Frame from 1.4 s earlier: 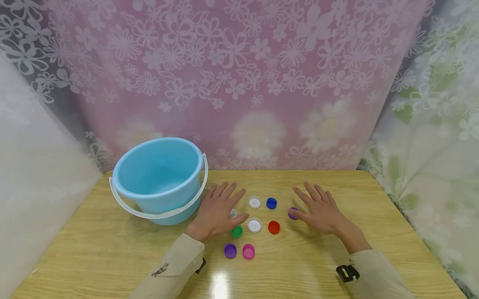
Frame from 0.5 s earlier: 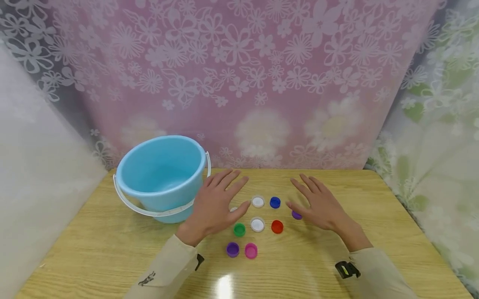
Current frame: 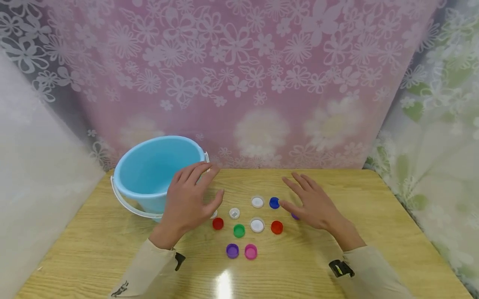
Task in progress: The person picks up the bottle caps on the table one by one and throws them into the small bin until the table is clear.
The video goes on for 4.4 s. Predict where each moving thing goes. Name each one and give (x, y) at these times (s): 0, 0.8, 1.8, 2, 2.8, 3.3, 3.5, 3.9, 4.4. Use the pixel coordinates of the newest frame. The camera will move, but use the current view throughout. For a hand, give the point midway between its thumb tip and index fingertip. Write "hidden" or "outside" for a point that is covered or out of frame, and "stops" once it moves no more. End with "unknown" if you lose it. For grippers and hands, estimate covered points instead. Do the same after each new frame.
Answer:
left hand: (226, 180) (181, 177) (172, 191) (171, 194) stops

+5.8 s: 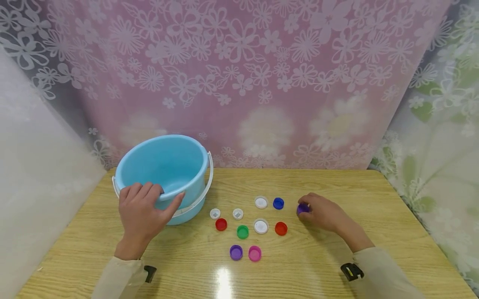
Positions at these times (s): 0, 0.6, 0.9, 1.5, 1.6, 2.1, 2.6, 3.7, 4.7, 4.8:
purple bottle cap: (303, 209) (293, 190) (283, 184) (264, 172) (257, 169) (220, 152) (195, 150) (192, 157) hidden hidden
right hand: (303, 210) (294, 190) (286, 185) (265, 173) (259, 170) (221, 154) (199, 149) (194, 158) (196, 157) (201, 155)

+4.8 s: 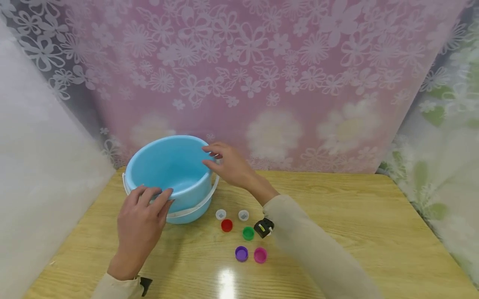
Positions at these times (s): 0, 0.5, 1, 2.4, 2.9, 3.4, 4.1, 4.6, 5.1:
right hand: (208, 156) (258, 169) (289, 204) (290, 208) (290, 207) (292, 207) (291, 207) (291, 206) (289, 199)

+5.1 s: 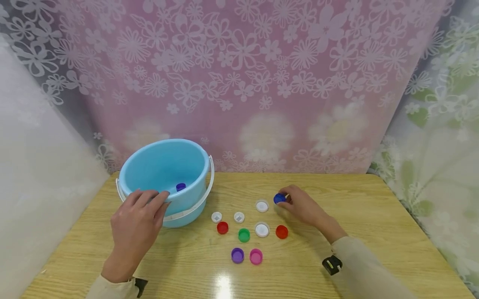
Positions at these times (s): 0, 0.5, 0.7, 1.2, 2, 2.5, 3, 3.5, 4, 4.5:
blue bottle cap: (280, 199) (269, 186) (261, 178) (236, 169) (197, 166) (196, 168) (196, 168) hidden hidden hidden
right hand: (283, 200) (272, 186) (265, 179) (240, 170) (202, 166) (200, 169) (201, 168) (202, 168) (212, 168) (249, 175)

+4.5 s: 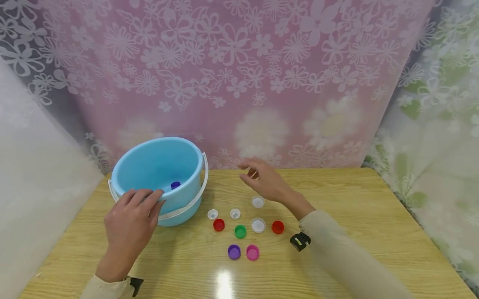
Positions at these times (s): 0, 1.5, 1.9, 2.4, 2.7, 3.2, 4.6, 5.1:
red bottle cap: (278, 227) (278, 227) (279, 228) (279, 227) (280, 224) (277, 200) (234, 165) (208, 167)
right hand: (243, 172) (280, 229) (281, 229) (281, 229) (281, 224) (279, 202) (238, 167) (211, 169)

